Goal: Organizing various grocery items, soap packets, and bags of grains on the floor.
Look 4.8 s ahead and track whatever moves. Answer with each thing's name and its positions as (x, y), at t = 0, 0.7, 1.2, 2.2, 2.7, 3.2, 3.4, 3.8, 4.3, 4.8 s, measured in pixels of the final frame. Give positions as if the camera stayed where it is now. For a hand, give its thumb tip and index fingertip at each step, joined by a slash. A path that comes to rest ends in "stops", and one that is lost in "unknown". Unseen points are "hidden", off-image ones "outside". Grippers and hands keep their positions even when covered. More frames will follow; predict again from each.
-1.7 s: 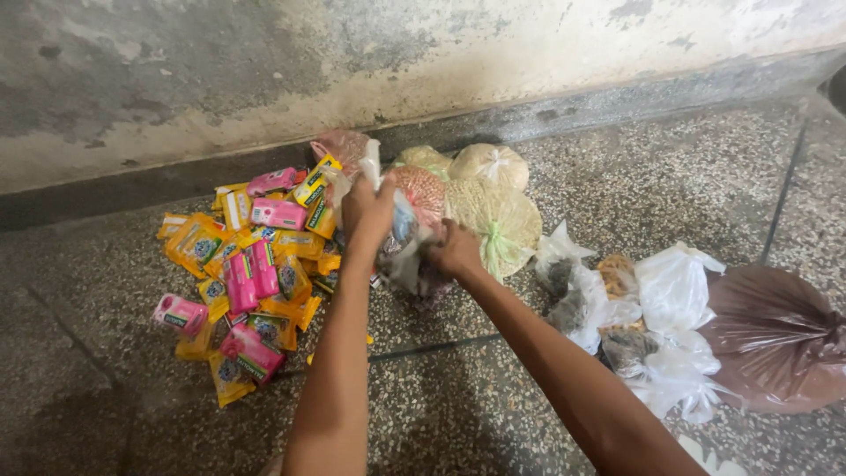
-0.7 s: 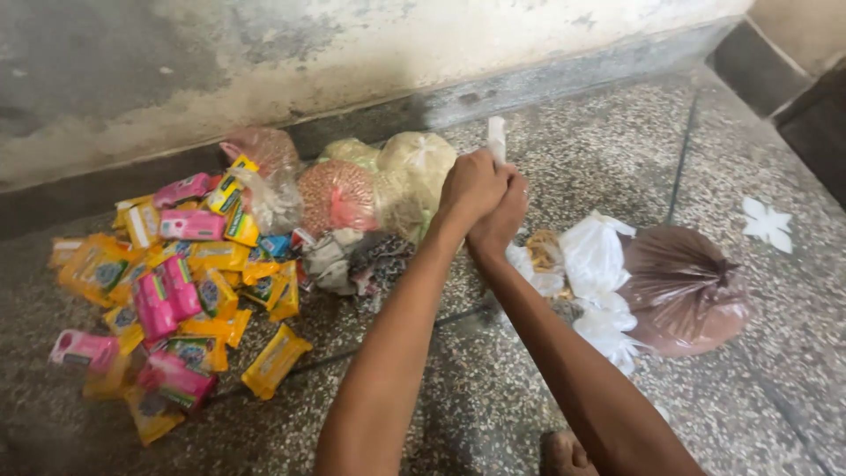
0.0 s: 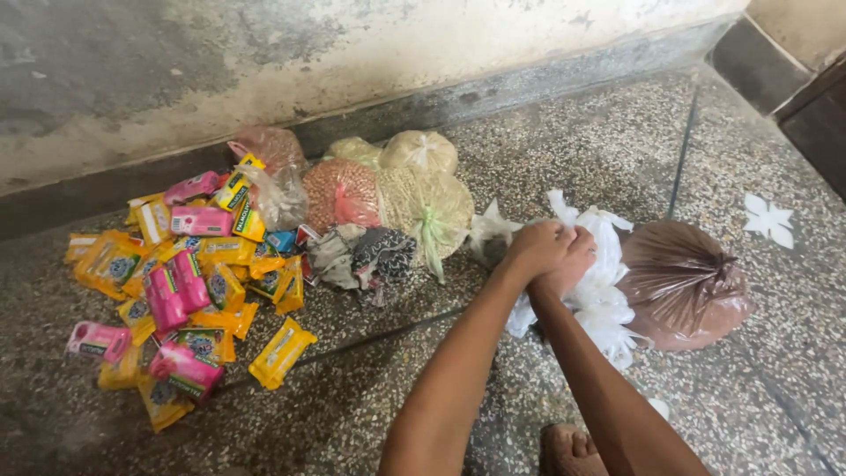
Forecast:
small clear bag with blue contents: (566, 245) (536, 237) (511, 239) stops
grey and black patterned cloth: (364, 259) (364, 259) (364, 259) (350, 192) (344, 169) (318, 173) (353, 175) (334, 188) (323, 179) (323, 176)
small clear bag of grey-brown spice: (279, 200) (279, 200) (279, 200) (258, 196) (263, 189) (310, 177) (332, 201) (330, 205) (321, 223) (347, 222)
left hand: (571, 232)/(562, 236) (526, 220)/(525, 214) (386, 215)/(378, 199) (277, 183)/(257, 202) (263, 189)/(249, 183) (289, 166)/(307, 157) (296, 170)/(313, 154) (299, 159)/(318, 162) (287, 171)/(276, 176) (325, 165)/(336, 163)
right hand: (543, 235)/(568, 226) (549, 229)/(565, 211) (412, 210)/(414, 195) (367, 174)/(364, 165) (375, 142)/(374, 129) (324, 181)/(330, 146) (361, 169)/(356, 174) (359, 150)/(316, 174) (333, 197)/(341, 190) (322, 180)/(327, 175)

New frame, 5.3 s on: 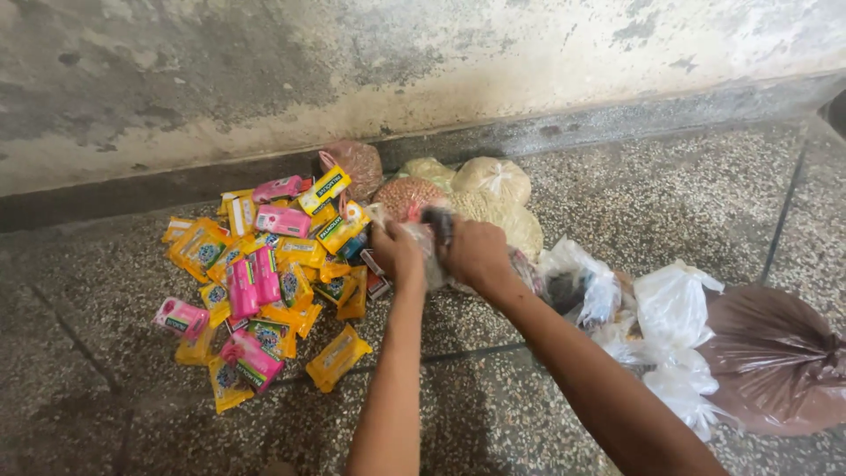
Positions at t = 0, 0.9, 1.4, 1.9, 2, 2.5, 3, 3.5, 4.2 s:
grey and black patterned cloth: (443, 231) (477, 247) (456, 245) (448, 340) (430, 324) (436, 309) (442, 297) (437, 287) (460, 237)
small clear bag of grey-brown spice: (420, 254) (444, 255) (433, 256) (434, 255) (461, 269) (642, 327) (627, 324) stops
pink bag of reddish beans: (407, 202) (407, 202) (407, 202) (407, 202) (407, 202) (407, 202) (407, 202) (401, 207) (400, 220)
left hand: (388, 219)/(392, 226) (414, 209)/(431, 207) (391, 199)/(381, 201) (455, 205)/(444, 205) (498, 213)/(492, 216) (697, 303)/(667, 289) (516, 213)/(513, 214) (413, 229)/(400, 207) (405, 225)/(391, 223)
right hand: (430, 236)/(457, 241) (476, 221)/(439, 235) (444, 222)/(426, 237) (434, 287)/(446, 293) (424, 290)/(442, 298) (425, 283)/(431, 296) (432, 277)/(448, 274) (427, 259)/(429, 271) (450, 202)/(449, 216)

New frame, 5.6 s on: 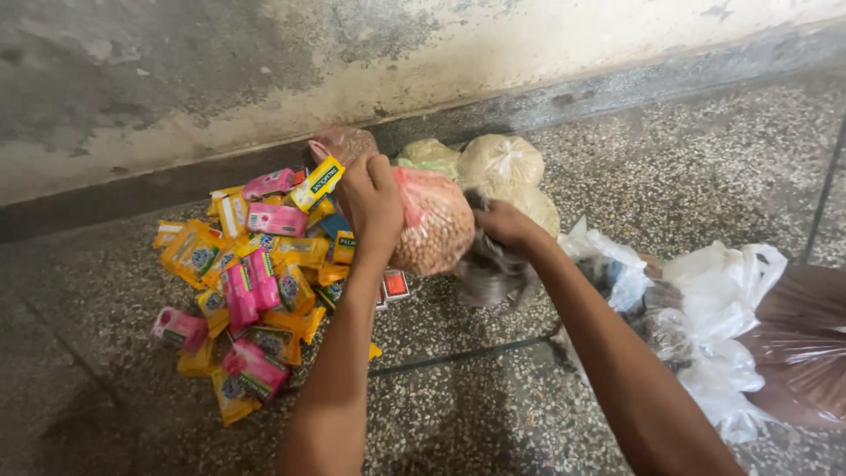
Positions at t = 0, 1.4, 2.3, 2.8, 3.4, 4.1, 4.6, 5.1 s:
grey and black patterned cloth: (494, 264) (457, 173) (518, 196) (525, 187) (482, 248) (420, 287) (387, 349) (370, 346)
pink bag of reddish beans: (428, 222) (407, 226) (437, 185) (425, 168) (448, 163) (428, 224) (435, 260) (564, 355)
left hand: (379, 155)/(385, 171) (374, 178)/(380, 193) (404, 170)/(411, 169) (400, 161)/(406, 154) (411, 135)/(412, 139) (376, 178)/(376, 187) (397, 208)/(410, 218) (565, 310)/(567, 315)
right hand: (474, 201)/(467, 215) (452, 204)/(457, 194) (494, 242)/(490, 215) (465, 237)/(464, 211) (474, 248)/(475, 252) (461, 224)/(428, 215) (397, 324)/(378, 331) (377, 339)/(357, 341)

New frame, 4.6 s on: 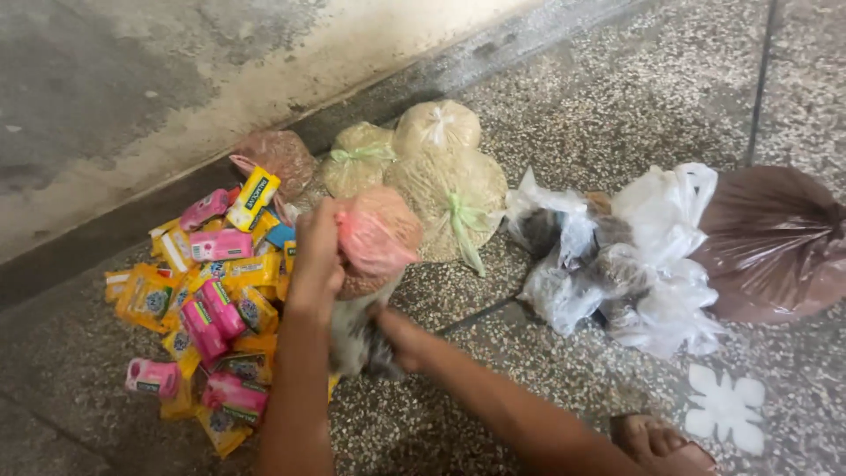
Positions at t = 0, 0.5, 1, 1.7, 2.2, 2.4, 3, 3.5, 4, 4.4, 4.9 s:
grey and black patterned cloth: (360, 337) (342, 338) (365, 298) (388, 266) (402, 255) (457, 214) (499, 121) (501, 120) (425, 183) (435, 141) (395, 136)
pink bag of reddish beans: (377, 241) (521, 301) (533, 307) (539, 298) (519, 295) stops
large light-green bag of pale grains: (449, 201) (449, 201) (449, 201) (449, 201) (449, 201) (449, 201) (418, 166) (416, 174) (360, 170) (308, 165) (321, 158)
left hand: (327, 198)/(343, 206) (513, 258)/(518, 263) (538, 293)/(531, 297) (512, 282)/(511, 280) (465, 200)/(453, 187) (403, 171)/(383, 151) (433, 209)/(452, 175) (410, 173)/(411, 156) (365, 137)/(362, 123) (318, 109)/(300, 96) (315, 121)/(304, 103)
right hand: (364, 311)/(347, 322) (346, 330)/(329, 337) (380, 274)/(355, 282) (404, 253)/(404, 250) (438, 232)/(452, 224) (471, 201)/(486, 197) (512, 100)/(528, 103) (517, 108)/(527, 109) (417, 237)/(410, 196) (451, 139)/(454, 116) (406, 218)/(400, 209)

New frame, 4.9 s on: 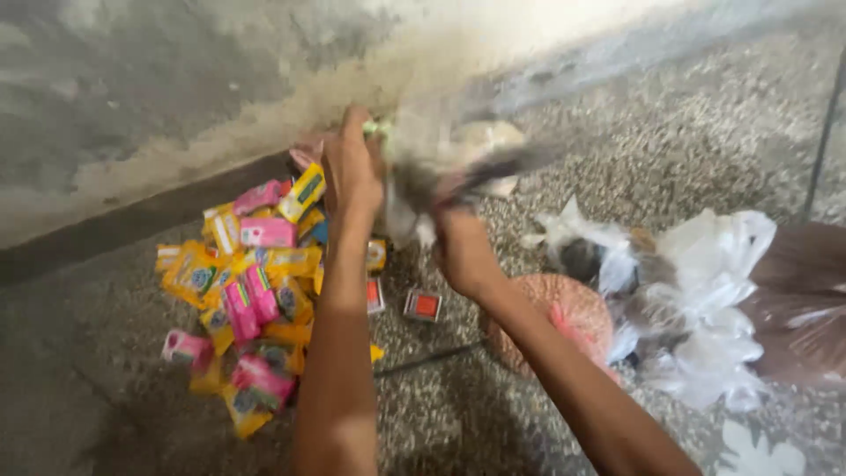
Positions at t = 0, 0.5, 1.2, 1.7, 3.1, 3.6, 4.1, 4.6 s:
grey and black patterned cloth: (449, 159) (464, 208) (429, 276) (478, 244) (425, 256) (424, 265) (503, 206) (417, 270)
large light-green bag of pale grains: (403, 185) (418, 191) (426, 192) (420, 221) (395, 217) (394, 240) (408, 195) (387, 142)
left hand: (375, 136)/(368, 118) (406, 132)/(390, 127) (410, 132)/(404, 129) (416, 184)/(410, 179) (396, 135)/(373, 135) (404, 136)/(377, 128) (391, 103)/(366, 81) outside
right hand: (449, 240)/(444, 230) (477, 223)/(476, 186) (468, 233)/(449, 206) (513, 218)/(511, 190) (434, 216)/(424, 183) (445, 233)/(436, 189) (485, 235)/(491, 188) (436, 200)/(409, 197)

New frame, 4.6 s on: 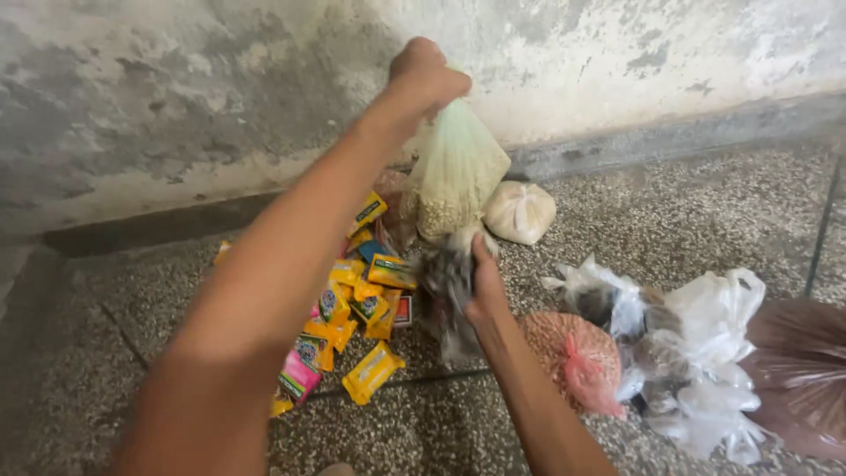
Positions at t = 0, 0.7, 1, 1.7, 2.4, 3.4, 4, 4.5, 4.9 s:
grey and black patterned cloth: (452, 291) (413, 310) (414, 290) (447, 351) (413, 406) (444, 449) (506, 356) stops
large light-green bag of pale grains: (456, 178) (429, 228) (462, 221) (503, 241) (555, 286) (539, 290) stops
white-knotted bag of cream grains: (520, 212) (520, 212) (520, 212) (520, 212) (520, 212) (520, 212) (519, 213) (510, 198) (508, 196)
left hand: (460, 82)/(441, 63) (459, 129)/(448, 111) (458, 167)/(439, 157) (511, 133)/(494, 114) (570, 231)/(568, 223) (537, 241)/(523, 239) (479, 234)/(478, 205) (503, 202)/(500, 178) (502, 206)/(504, 193)
right hand: (478, 234)/(455, 230) (473, 258)/(434, 254) (502, 227)/(465, 214) (552, 288)/(481, 269) (437, 341)/(435, 361) (443, 369)/(449, 380) (514, 247)/(518, 254) (517, 202)/(520, 203) (510, 190)/(520, 197)

